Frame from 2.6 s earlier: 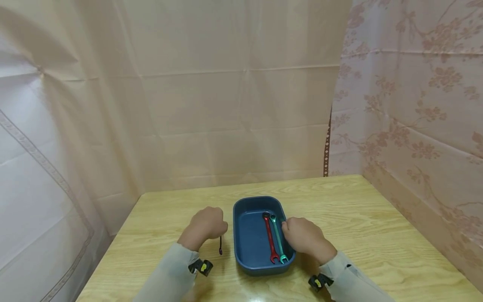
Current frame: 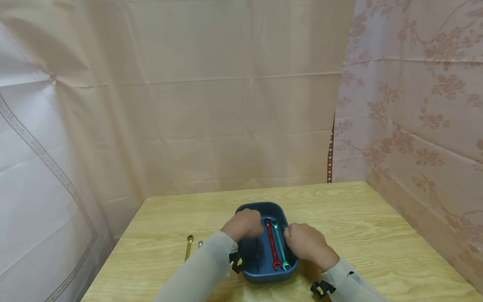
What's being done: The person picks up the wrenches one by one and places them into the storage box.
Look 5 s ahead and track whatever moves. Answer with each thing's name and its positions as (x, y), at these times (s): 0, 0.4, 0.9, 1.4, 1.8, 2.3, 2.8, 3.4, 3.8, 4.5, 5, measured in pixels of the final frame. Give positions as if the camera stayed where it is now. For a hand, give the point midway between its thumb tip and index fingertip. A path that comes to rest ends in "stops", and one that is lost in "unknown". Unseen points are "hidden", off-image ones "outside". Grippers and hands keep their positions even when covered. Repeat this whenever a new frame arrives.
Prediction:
purple wrench: (257, 242) (263, 246) stops
left hand: (258, 231) (262, 234) (264, 235) (264, 236) stops

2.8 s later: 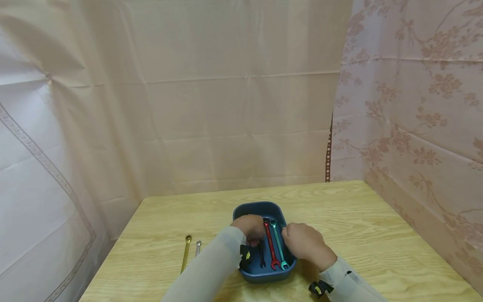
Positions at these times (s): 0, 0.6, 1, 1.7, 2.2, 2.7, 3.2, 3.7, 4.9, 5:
left hand: (263, 238) (264, 237) (264, 238) (265, 238) (265, 237) (266, 238) (263, 237) (261, 232) (253, 224) (251, 224)

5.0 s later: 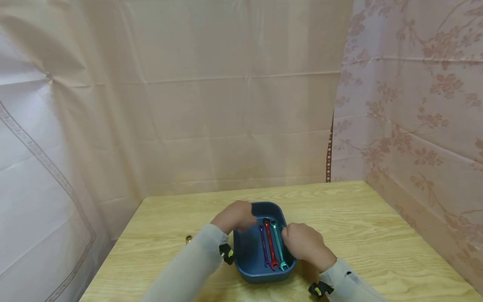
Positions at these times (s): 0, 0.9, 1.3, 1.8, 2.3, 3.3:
left hand: (251, 225) (241, 228) (232, 229) (225, 232) (218, 237) (206, 247)

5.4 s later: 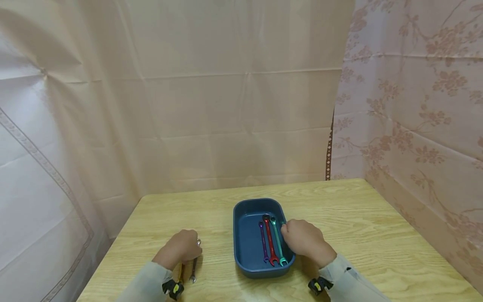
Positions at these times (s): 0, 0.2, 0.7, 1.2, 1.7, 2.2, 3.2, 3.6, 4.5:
silver wrench: (195, 261) (195, 261) (194, 262) (194, 262) (194, 262) (195, 261) (197, 257) (201, 254) (206, 245)
left hand: (197, 251) (197, 251) (195, 253) (196, 252) (196, 254) (195, 255) (201, 246) (203, 242) (209, 236)

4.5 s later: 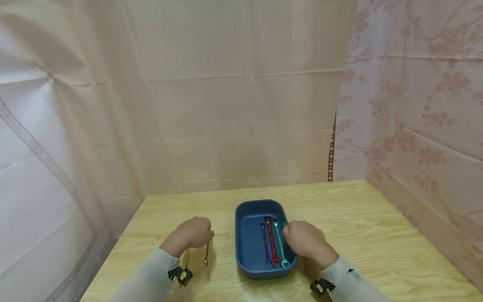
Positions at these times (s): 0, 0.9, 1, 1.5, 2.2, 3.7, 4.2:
silver wrench: (208, 246) (214, 242) (215, 242) (219, 240) (225, 238) (236, 236) (240, 234)
left hand: (211, 236) (216, 234) (217, 234) (221, 233) (226, 231) (238, 228) (243, 225)

